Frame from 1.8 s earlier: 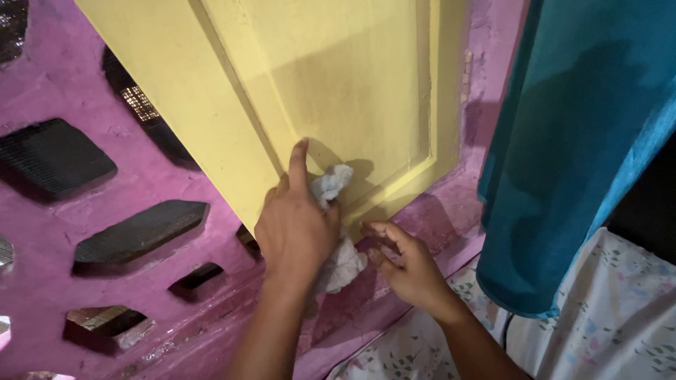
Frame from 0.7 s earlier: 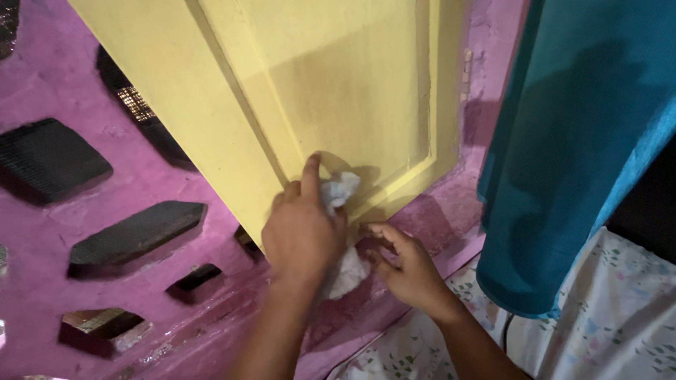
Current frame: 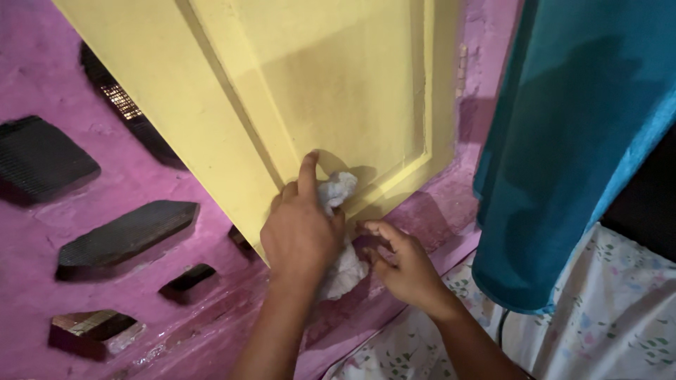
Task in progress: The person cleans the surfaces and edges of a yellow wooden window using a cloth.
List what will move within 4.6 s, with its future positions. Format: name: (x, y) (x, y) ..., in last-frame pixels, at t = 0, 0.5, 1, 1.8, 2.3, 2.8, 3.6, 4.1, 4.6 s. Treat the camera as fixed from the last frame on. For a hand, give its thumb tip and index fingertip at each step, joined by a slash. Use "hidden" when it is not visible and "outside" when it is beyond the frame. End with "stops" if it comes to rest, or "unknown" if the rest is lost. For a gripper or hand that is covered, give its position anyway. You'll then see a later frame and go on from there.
light grey cleaning cloth: (341, 232) (342, 234) (340, 240) (288, 204) (188, 102) (195, 146) (150, 83) (239, 236) (239, 224)
left hand: (339, 215)/(310, 150) (337, 211)/(312, 152) (340, 208)/(322, 178) (332, 192)/(327, 174) (173, 64)/(164, 17) (191, 146)/(206, 107) (141, 73)/(125, 29) (270, 250)/(276, 235) unknown
right hand: (370, 251)/(361, 224) (368, 252)/(361, 227) (380, 258)/(365, 225) (371, 251)/(364, 223) (372, 252)/(362, 224) (366, 257)/(361, 232) (373, 259)/(363, 230) (380, 260)/(362, 229) (378, 263)/(366, 232)

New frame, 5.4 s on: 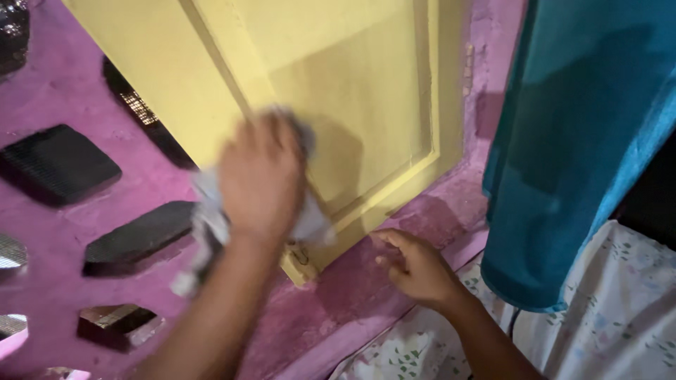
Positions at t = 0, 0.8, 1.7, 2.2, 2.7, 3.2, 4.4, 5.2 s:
light grey cleaning cloth: (248, 201) (293, 236) (297, 220) (302, 224) (235, 133) (306, 273) (405, 207) (397, 204)
left hand: (285, 153)/(277, 128) (317, 197)/(312, 173) (320, 184)/(320, 164) (325, 188)/(321, 173) (256, 60)/(258, 48) (342, 223)/(337, 217) (424, 215)/(426, 187) (412, 214)/(412, 192)
right hand: (387, 264)/(376, 234) (387, 265)/(375, 236) (396, 267)/(379, 235) (390, 269)/(377, 241) (390, 266)/(383, 240) (393, 265)/(381, 240) (439, 234)/(441, 208) (425, 232)/(430, 201)

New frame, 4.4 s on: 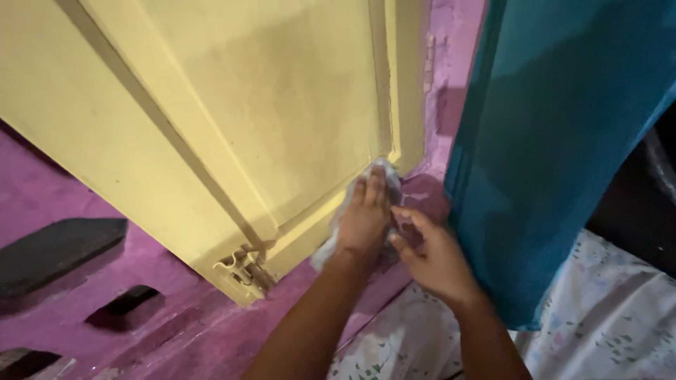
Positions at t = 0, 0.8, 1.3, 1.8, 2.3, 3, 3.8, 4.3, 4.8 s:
light grey cleaning cloth: (359, 211) (350, 208) (324, 236) (312, 253) (364, 199) (251, 265) (188, 266) (137, 202) (288, 296)
left hand: (380, 218)/(380, 188) (366, 218)/(366, 194) (332, 258)/(345, 224) (319, 260)/(321, 232) (388, 202)/(385, 178) (235, 297)/(234, 255) (171, 282)/(163, 235) (100, 224)/(84, 171) (265, 311)/(272, 276)
right hand: (393, 241)/(394, 212) (378, 240)/(382, 205) (388, 242)/(389, 206) (376, 240)/(376, 207) (393, 230)/(398, 198) (331, 273)/(327, 239) (324, 282)/(315, 253) (324, 287)/(315, 254) (283, 339)/(299, 263)

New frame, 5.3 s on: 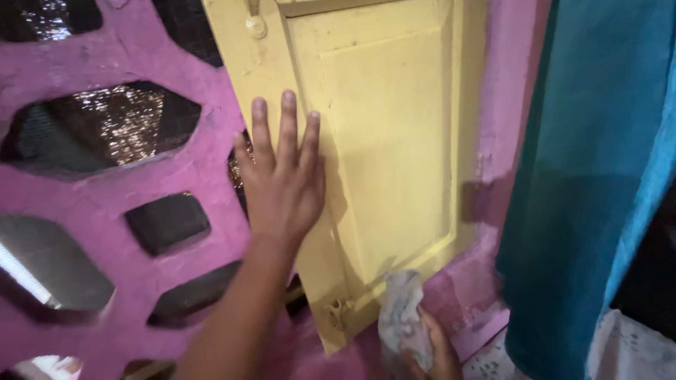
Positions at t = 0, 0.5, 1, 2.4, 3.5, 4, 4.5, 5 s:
light grey cleaning cloth: (404, 319) (335, 169) (354, 256) (355, 215) (355, 198) (339, 160) (371, 239) (391, 250)
left hand: (316, 152)/(309, 106) (300, 159)/(292, 124) (292, 162)/(292, 128) (287, 165)/(288, 132) (291, 164)/(290, 132) (290, 162)/(290, 131) (288, 162)/(290, 132) (285, 160)/(289, 134)
right hand: (406, 344)/(417, 307) (344, 208)/(339, 162) (363, 285)/(348, 253) (368, 251)/(343, 203) (371, 234)/(345, 190) (351, 214)/(333, 164) (382, 269)/(367, 239) (384, 268)/(386, 257)

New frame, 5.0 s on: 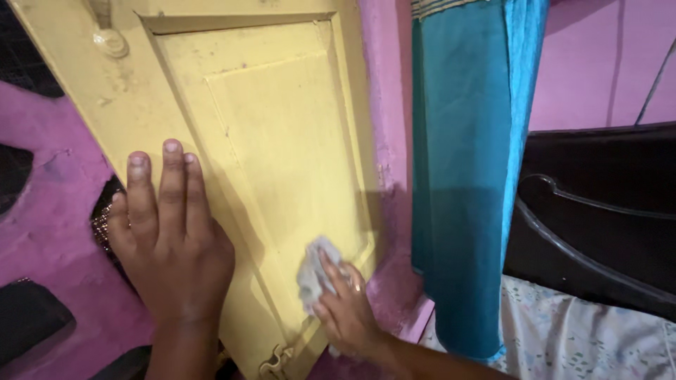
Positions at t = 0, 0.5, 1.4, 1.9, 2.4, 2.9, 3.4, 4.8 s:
light grey cleaning cloth: (319, 277) (327, 186) (312, 251) (229, 130) (296, 135) (322, 132) (302, 133) (249, 211)
left hand: (185, 198)/(186, 167) (187, 198)/(189, 165) (188, 200)/(187, 163) (190, 217)/(185, 176) (163, 145)/(151, 98) (142, 59)/(121, 6) (134, 64)/outside (121, 63)/(118, 16)
right hand: (315, 297)/(314, 285) (326, 206)/(329, 194) (315, 275)/(310, 249) (258, 163)/(236, 122) (283, 115)/(274, 71) (309, 100)/(305, 65) (295, 101)/(293, 60) (266, 254)/(244, 213)

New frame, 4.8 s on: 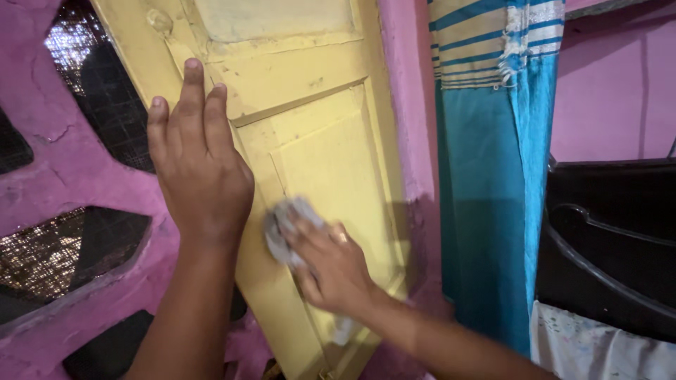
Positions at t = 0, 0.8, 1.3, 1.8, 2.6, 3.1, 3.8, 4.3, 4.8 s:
light grey cleaning cloth: (294, 234) (295, 264) (316, 305) (272, 238) (321, 348) (303, 278) (307, 193) (362, 165) (369, 138)
left hand: (214, 128)/(215, 97) (214, 126)/(216, 100) (215, 129)/(216, 105) (209, 137)/(219, 106) (212, 144)/(221, 108) (235, 149)/(234, 124) (265, 170)/(252, 132) (260, 186)/(250, 144) (262, 192)/(252, 153)
right hand: (307, 271)/(290, 236) (293, 269)/(277, 220) (323, 329)/(306, 296) (284, 268)/(272, 238) (326, 362)/(309, 324) (304, 306)/(292, 265) (311, 218)/(300, 177) (348, 163)/(355, 137) (366, 133)/(368, 112)

